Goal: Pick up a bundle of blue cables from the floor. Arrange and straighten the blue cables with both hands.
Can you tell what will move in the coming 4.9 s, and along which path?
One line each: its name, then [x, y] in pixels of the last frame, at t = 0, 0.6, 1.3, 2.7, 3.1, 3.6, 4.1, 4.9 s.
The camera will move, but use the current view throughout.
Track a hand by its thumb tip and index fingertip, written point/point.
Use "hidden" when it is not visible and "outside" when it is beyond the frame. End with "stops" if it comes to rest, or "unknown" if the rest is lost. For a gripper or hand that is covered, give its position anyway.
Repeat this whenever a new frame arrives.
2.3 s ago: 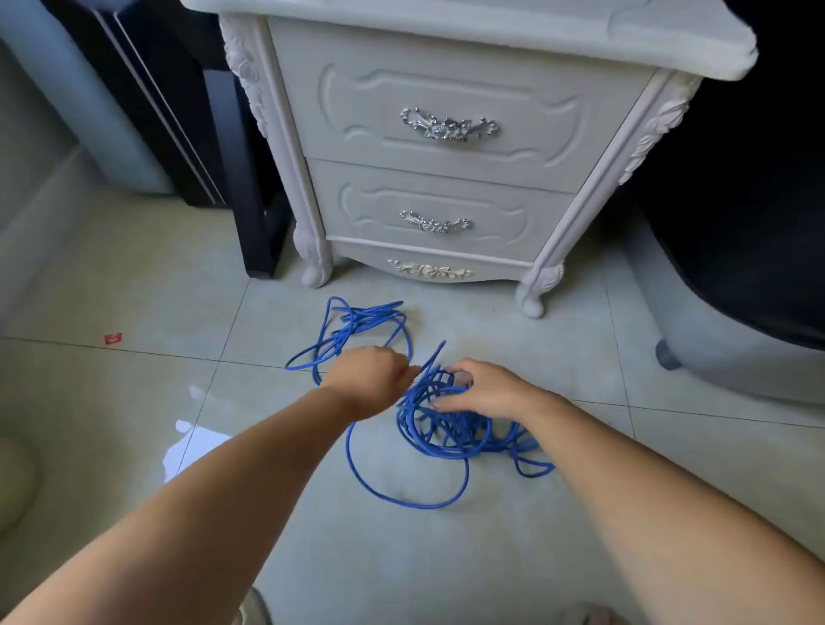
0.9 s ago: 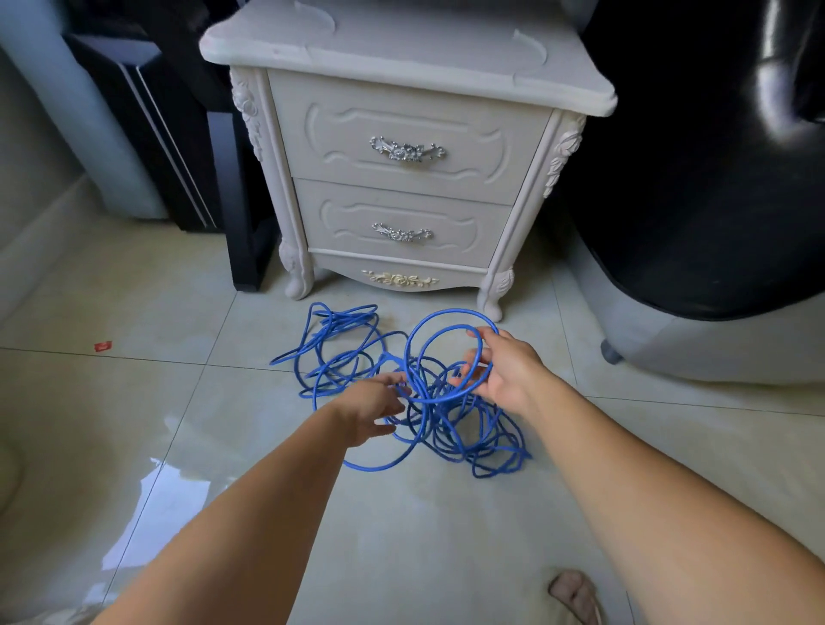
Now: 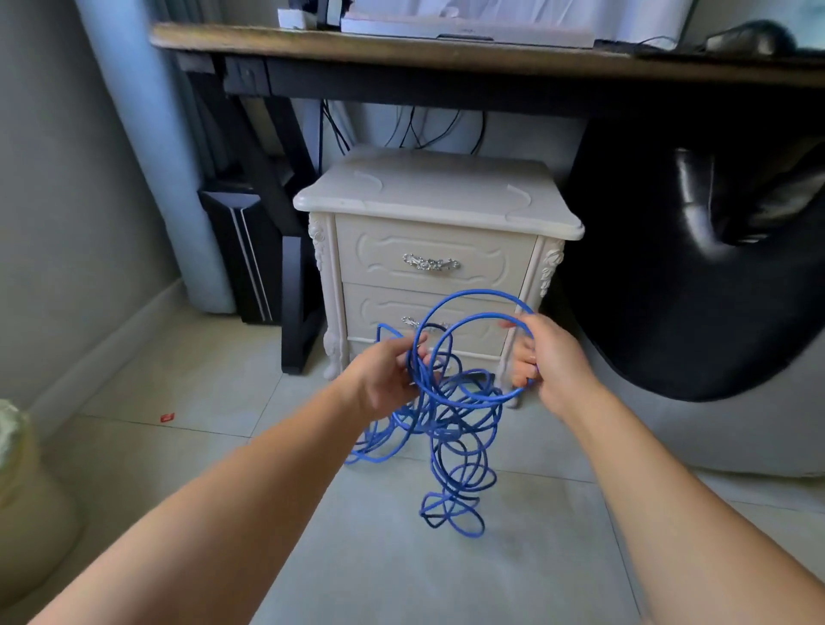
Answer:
long blue network cable: [445, 410] [426, 403] [425, 412] [430, 423] [442, 416] [416, 438] stops
left hand: [422, 341]/[432, 346] [405, 325]/[416, 317] [381, 315]/[394, 321] [384, 391]/[395, 381] [405, 382]/[408, 377] [379, 332]/[388, 336] [407, 341]/[407, 333] [410, 331]/[420, 339]
right hand: [515, 328]/[500, 332] [492, 325]/[476, 344] [450, 369]/[442, 350] [455, 304]/[475, 331] [480, 303]/[500, 329] [464, 373]/[473, 394] [444, 331]/[446, 336] [450, 332]/[455, 323]

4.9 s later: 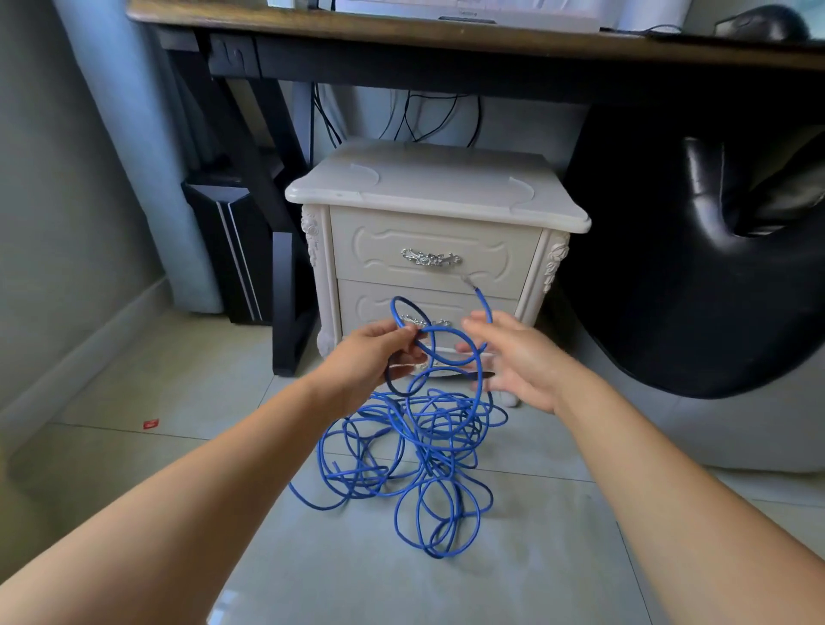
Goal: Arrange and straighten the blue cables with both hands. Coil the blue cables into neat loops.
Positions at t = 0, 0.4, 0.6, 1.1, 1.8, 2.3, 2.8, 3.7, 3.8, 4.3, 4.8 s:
long blue network cable: [423, 441] [423, 434] [419, 435] [413, 434] [415, 436] [406, 442] [407, 447] [416, 454] [418, 449] [428, 446] [420, 456]
left hand: [415, 329]/[426, 338] [379, 308]/[404, 314] [376, 293]/[398, 295] [364, 293]/[379, 288] [395, 294]/[410, 297] [383, 298]/[417, 294] [424, 315]/[418, 340] [420, 293]/[424, 320] [413, 284]/[419, 311] [451, 360]/[432, 366] [431, 329]/[422, 329]
right hand: [459, 329]/[464, 319] [504, 325]/[489, 326] [496, 370]/[480, 362] [447, 325]/[427, 306] [451, 313]/[429, 315] [435, 314]/[438, 272] [435, 314]/[430, 293] [449, 302]/[438, 311] [458, 303]/[442, 315] [514, 286]/[496, 297] [448, 338]/[437, 353]

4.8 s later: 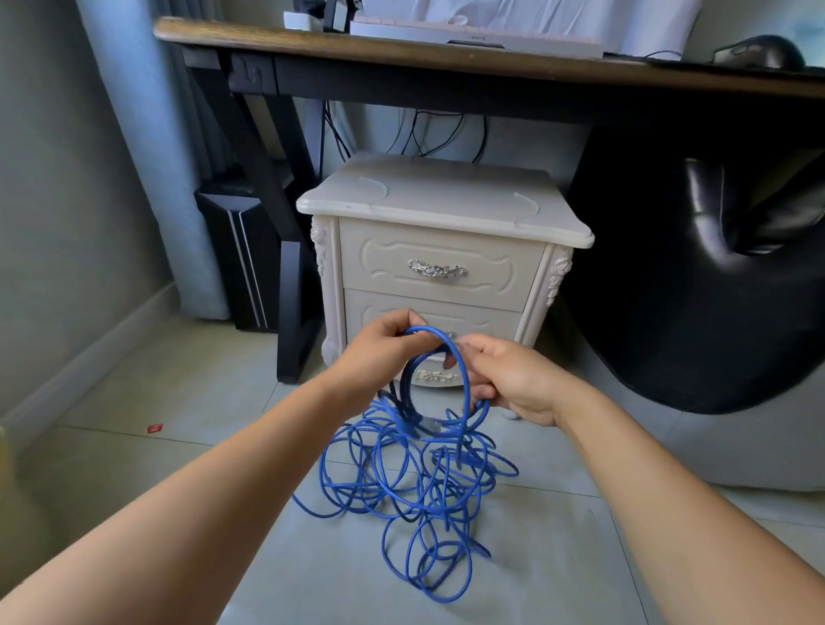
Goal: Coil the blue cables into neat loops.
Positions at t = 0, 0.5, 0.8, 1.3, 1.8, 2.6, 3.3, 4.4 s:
left hand: [438, 338]/[429, 339] [424, 327]/[423, 342] [442, 323]/[433, 344] [387, 276]/[395, 299] [377, 286]/[386, 311] [390, 280]/[387, 315] [393, 294]/[424, 297] [425, 312]/[436, 311]
right hand: [454, 348]/[444, 363] [439, 346]/[428, 349] [448, 323]/[432, 328] [465, 300]/[447, 300] [433, 316]/[426, 322] [439, 318]/[418, 335] [463, 305]/[451, 290] [446, 333]/[435, 337]

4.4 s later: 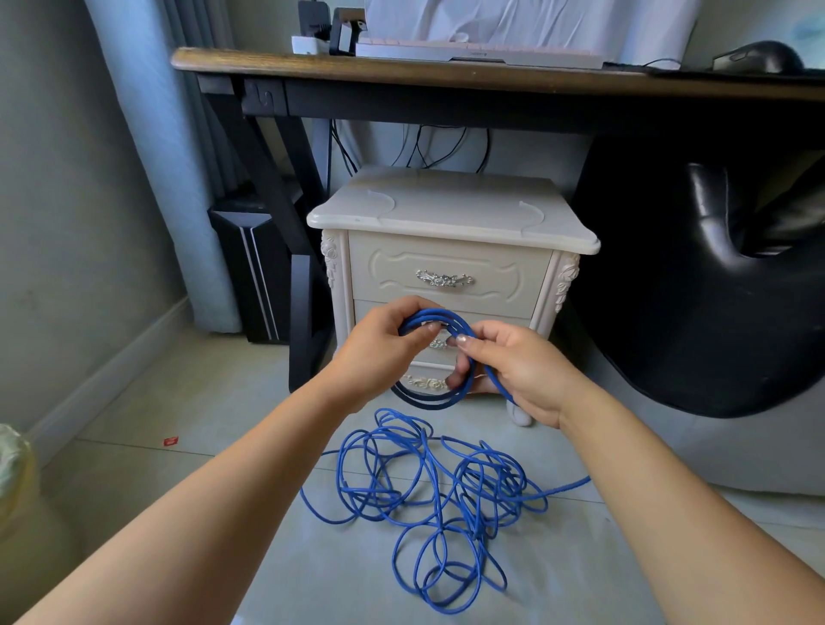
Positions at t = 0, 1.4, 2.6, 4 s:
left hand: [436, 322]/[446, 321] [390, 314]/[406, 323] [379, 294]/[401, 318] [393, 303]/[402, 332]
right hand: [457, 341]/[446, 346] [477, 315]/[444, 312] [461, 325]/[441, 337] [463, 326]/[446, 322]

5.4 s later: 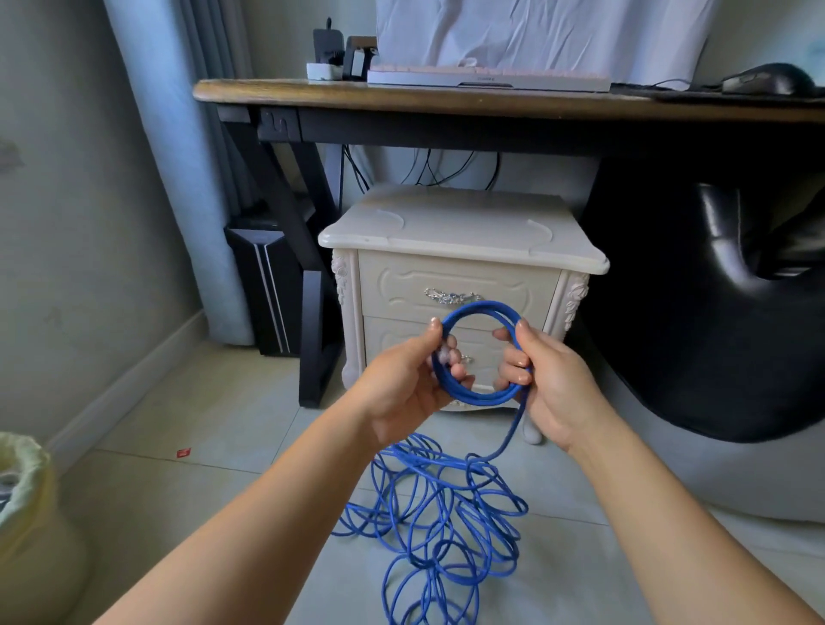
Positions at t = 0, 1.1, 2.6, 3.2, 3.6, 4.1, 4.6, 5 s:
long blue network cable: [449, 483] [438, 477] [438, 494] [445, 488] [435, 489] [438, 499] [438, 490] [446, 482]
left hand: [438, 323]/[454, 344] [389, 310]/[403, 338] [444, 333]/[437, 368] [401, 305]/[396, 347] [402, 321]/[410, 358] [451, 359]/[439, 390] [432, 325]/[427, 357] [424, 325]/[430, 352]
right hand: [513, 320]/[491, 332] [484, 349]/[471, 371] [465, 331]/[450, 382] [442, 377]/[436, 367] [464, 347]/[449, 352] [444, 367]/[430, 355] [455, 391]/[452, 393] [477, 330]/[466, 352]

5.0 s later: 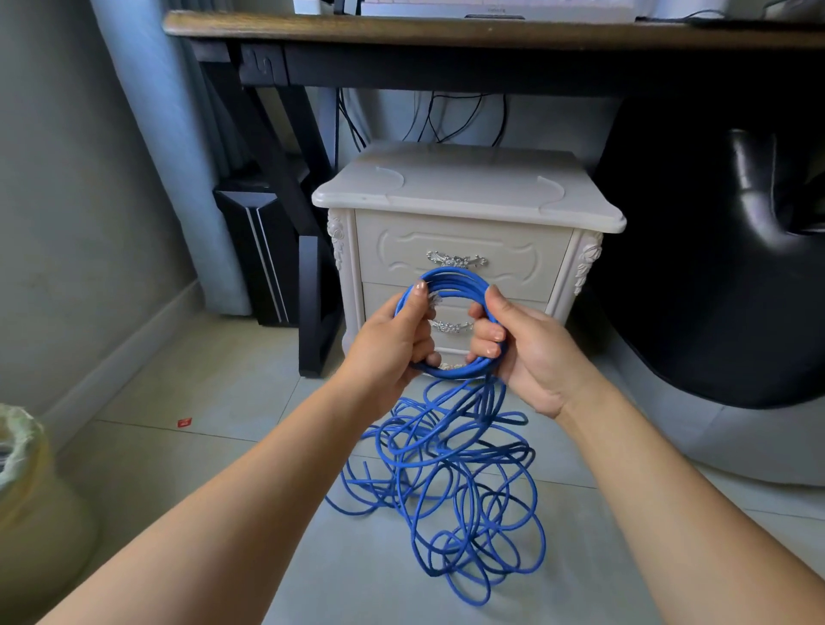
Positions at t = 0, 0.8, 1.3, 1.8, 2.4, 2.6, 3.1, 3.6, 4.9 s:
long blue network cable: [451, 451] [471, 456] [444, 448] [447, 455] [451, 455] [448, 452] [441, 459] [431, 452] [425, 474]
left hand: [427, 284]/[434, 314] [474, 416]/[449, 413] [425, 335]/[414, 348] [413, 419]/[408, 338] [434, 378]/[421, 388] [427, 339]/[425, 346] [461, 358]/[446, 327] [418, 284]/[414, 319] [472, 322]/[458, 341]
right hand: [486, 290]/[473, 313] [529, 273]/[520, 299] [506, 322]/[511, 352] [552, 269]/[543, 295] [545, 290]/[541, 320] [494, 333]/[500, 364] [476, 318]/[475, 348] [486, 351]/[483, 373] [464, 329]/[470, 341]

